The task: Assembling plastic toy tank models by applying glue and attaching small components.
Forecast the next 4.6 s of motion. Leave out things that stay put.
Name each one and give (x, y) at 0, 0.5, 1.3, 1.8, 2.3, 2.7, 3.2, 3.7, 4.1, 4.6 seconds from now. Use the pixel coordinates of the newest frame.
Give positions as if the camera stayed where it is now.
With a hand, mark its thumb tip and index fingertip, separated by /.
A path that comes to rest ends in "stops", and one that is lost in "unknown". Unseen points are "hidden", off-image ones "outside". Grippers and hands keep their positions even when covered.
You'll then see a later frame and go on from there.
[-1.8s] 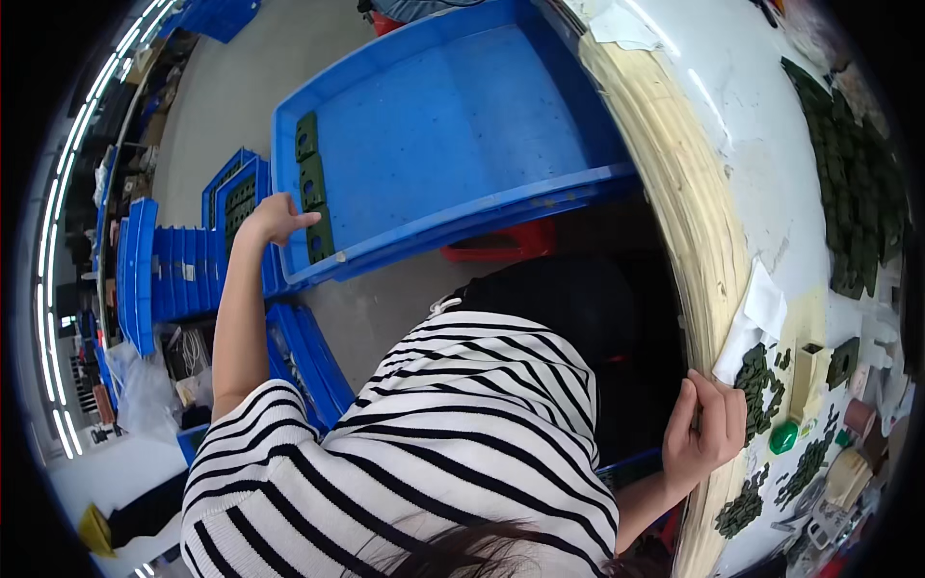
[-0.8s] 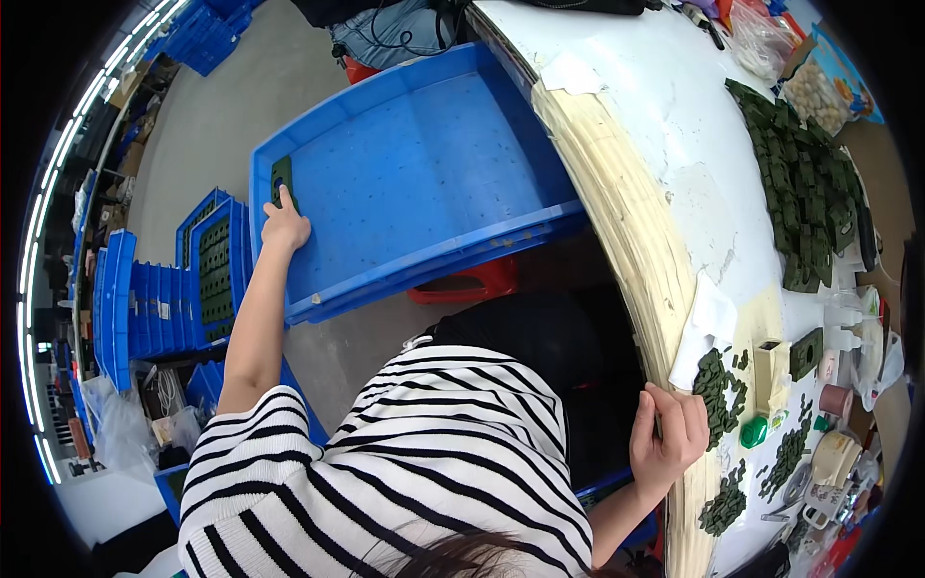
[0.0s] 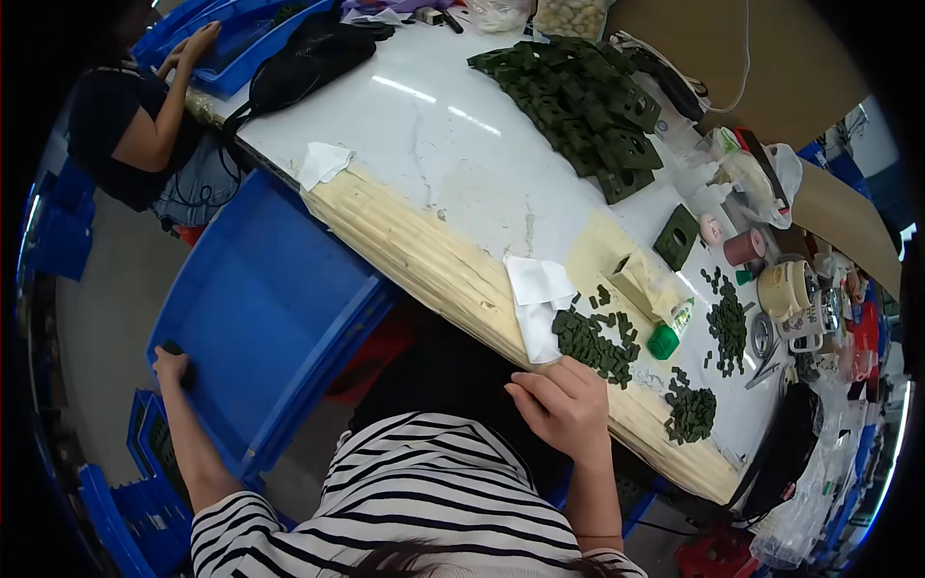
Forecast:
green toy tank hull: (175, 358) (200, 189) outside (597, 83) (606, 139) (611, 160) (618, 183) (631, 196) (628, 192) (650, 229)
white and green glue bottle: (669, 331) (669, 331) (669, 331) (669, 331) (669, 331) (669, 331) (671, 329) (857, 391) (774, 271) (803, 329)
left hand: (179, 359)/(156, 345) (218, 208)/(189, 144) (512, 12)/outside (646, 106)/(624, 74) (632, 124)/(625, 122) (639, 153)/(629, 141) (645, 185)/(632, 161) (646, 212)/(644, 170) (638, 194)/(637, 165) (643, 241)/(659, 221)
right hand: (514, 387)/(525, 381) (511, 392)/(522, 386) (513, 402)/(527, 395) (645, 416)/(658, 416) (720, 353)/(725, 351) (719, 341)/(721, 338) (689, 360)/(682, 330) (859, 372)/(876, 381) (791, 278)/(775, 264) (830, 364)/(800, 324)

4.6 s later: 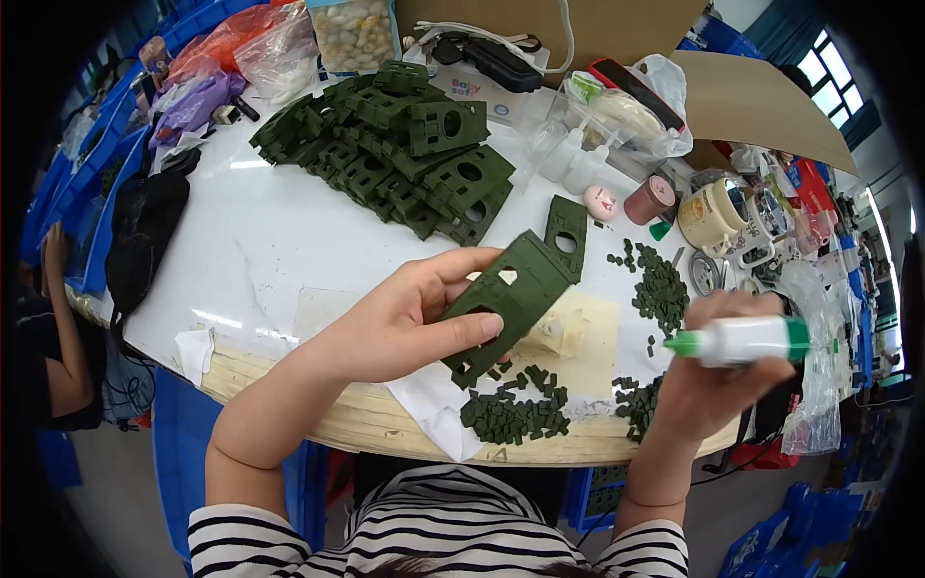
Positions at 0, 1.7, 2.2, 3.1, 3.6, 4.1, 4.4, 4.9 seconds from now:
green toy tank hull: (503, 306) hidden hidden hidden (501, 348) (502, 348) (502, 344) (503, 304)
white and green glue bottle: (743, 341) (605, 312) (606, 313) (609, 312) (607, 313) (610, 311) (636, 322) (633, 310)
right hand: (788, 376)/(740, 317) (609, 327)/(600, 293) (610, 326)/(601, 292) (629, 319)/(603, 292) (616, 323)/(603, 295) (629, 316)/(610, 289) (680, 333)/(624, 297) (671, 316)/(625, 283)

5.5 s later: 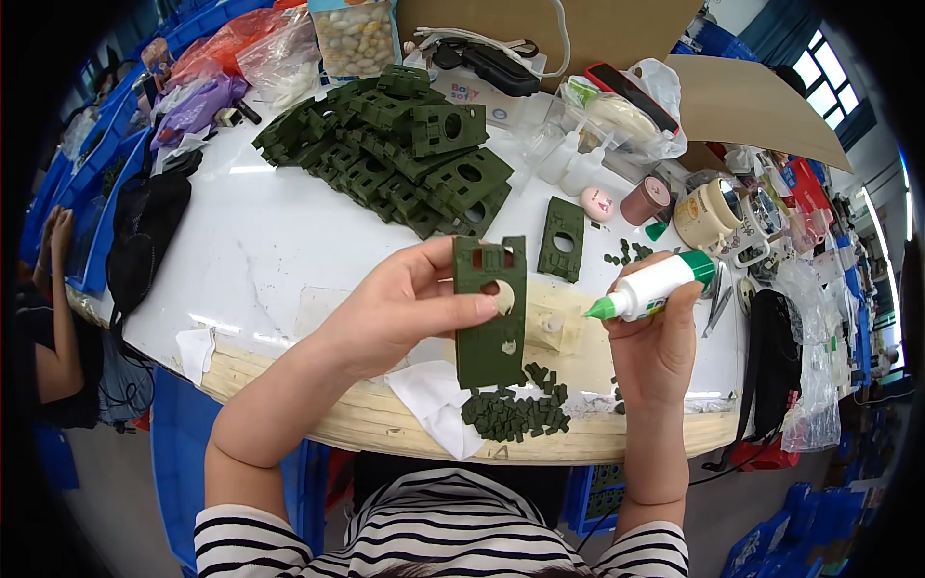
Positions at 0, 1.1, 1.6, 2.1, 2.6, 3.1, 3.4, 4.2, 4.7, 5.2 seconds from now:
green toy tank hull: (490, 312) (512, 362) stops
white and green glue bottle: (653, 286) (602, 306) (600, 307) (598, 307) (601, 305) (597, 311) (595, 311) (631, 297) (638, 285) (632, 290)
left hand: (490, 304)/(502, 261) (523, 367)/(544, 314) stops
right hand: (707, 287)/(649, 266) (609, 324)/(600, 280) (609, 323)/(597, 283) (607, 325)/(595, 286) (617, 324)/(597, 283) (601, 331)/(591, 289) (597, 331)/(591, 288) (660, 307)/(628, 275) (648, 295)/(624, 260) (641, 304)/(613, 270)

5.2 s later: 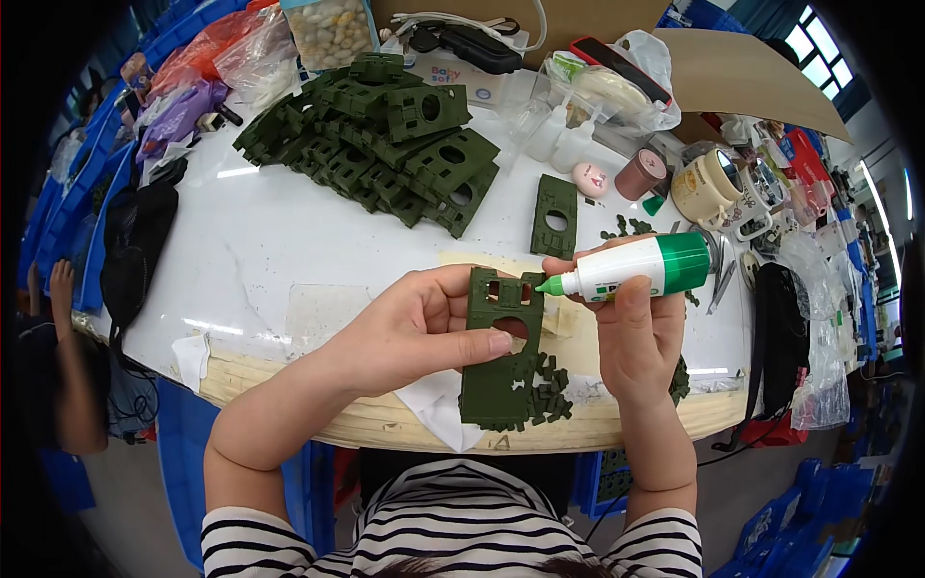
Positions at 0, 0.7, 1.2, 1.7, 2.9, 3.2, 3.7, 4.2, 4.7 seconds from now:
green toy tank hull: (502, 345) (500, 345) (501, 345) (501, 346) (499, 341) (501, 340) (496, 335) (496, 331) (499, 323)
white and green glue bottle: (629, 269) (627, 271) (626, 272) (626, 274) (623, 281) (626, 278) (649, 262) (659, 255) (679, 252)
left hand: (509, 345)/(529, 292) (509, 342)/(527, 291) (508, 345)/(525, 286) (508, 343)/(528, 292) (504, 338)/(521, 288) (507, 339)/(524, 287) (512, 332)/(530, 294) (510, 324)/(532, 283) (517, 319)/(535, 287)
right hand: (639, 283)/(607, 248) (630, 285)/(606, 249) (623, 287)/(607, 248) (626, 288)/(605, 250) (621, 297)/(609, 258) (631, 291)/(611, 250) (679, 268)/(637, 237) (696, 266)/(656, 225) (708, 265)/(669, 216)

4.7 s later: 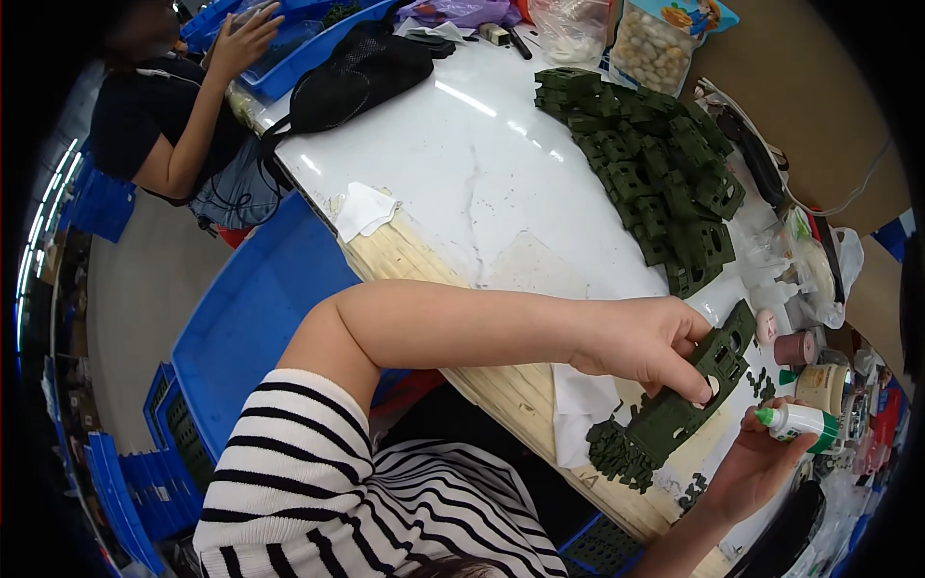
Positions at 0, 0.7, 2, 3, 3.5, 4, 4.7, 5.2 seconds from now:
green toy tank hull: (689, 393) (676, 369) (547, 230) stops
white and green glue bottle: (799, 425) (796, 421) (674, 473) (615, 468) (657, 442) (728, 485) (743, 515) (800, 551)
white tissue: (581, 412) (581, 412) (589, 420) (594, 401) (601, 430) (569, 424) (588, 421) (588, 421)
green toy tank hull: (718, 188) (718, 188) (718, 188) (718, 188) (718, 188) (718, 188) (724, 190) (757, 269)
left hand: (704, 399)/(715, 383) (690, 372)/(709, 338) (575, 388)/(588, 377) (598, 377)/(598, 383) (589, 401)/(595, 396) (539, 398)/(560, 384) (709, 197)/(750, 186) (720, 275)/(797, 238)
right hand: (809, 446)/(809, 396) (812, 445)/(808, 401) (658, 479)/(687, 450) (581, 466)/(642, 438) (649, 460)/(664, 416) (725, 504)/(744, 467) (739, 528)/(755, 501) outside/(812, 560)

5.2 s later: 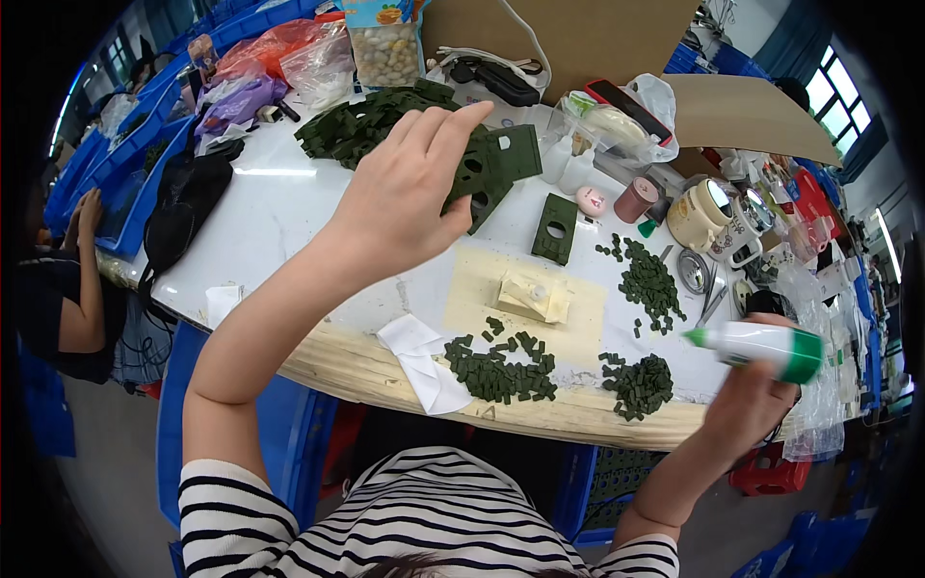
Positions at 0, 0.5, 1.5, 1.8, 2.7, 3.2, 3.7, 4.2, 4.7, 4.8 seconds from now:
white and green glue bottle: (759, 347) (800, 289) (671, 238) (669, 236) (671, 253) (660, 264) (650, 270) (602, 249) (590, 249) (589, 250)
green toy tank hull: (491, 159) (522, 207) (495, 244) (493, 244) (506, 275) (506, 286) (503, 280) (508, 289) stops
left hand: (465, 186)/(500, 110) (533, 266)/(525, 191) (502, 270)/(502, 228) (502, 267)/(503, 223) (504, 304)/(523, 257) (498, 314)/(524, 271) (497, 303)/(526, 257) (501, 315)/(531, 260) stops
right hand: (783, 391)/(788, 345) (800, 312)/(794, 257) (673, 241)/(668, 226) (672, 233)/(670, 225) (697, 259)/(668, 233) (686, 275)/(652, 252) (673, 282)/(681, 244) (603, 258)/(594, 234) (590, 258)/(581, 238) (589, 258)/(581, 238)

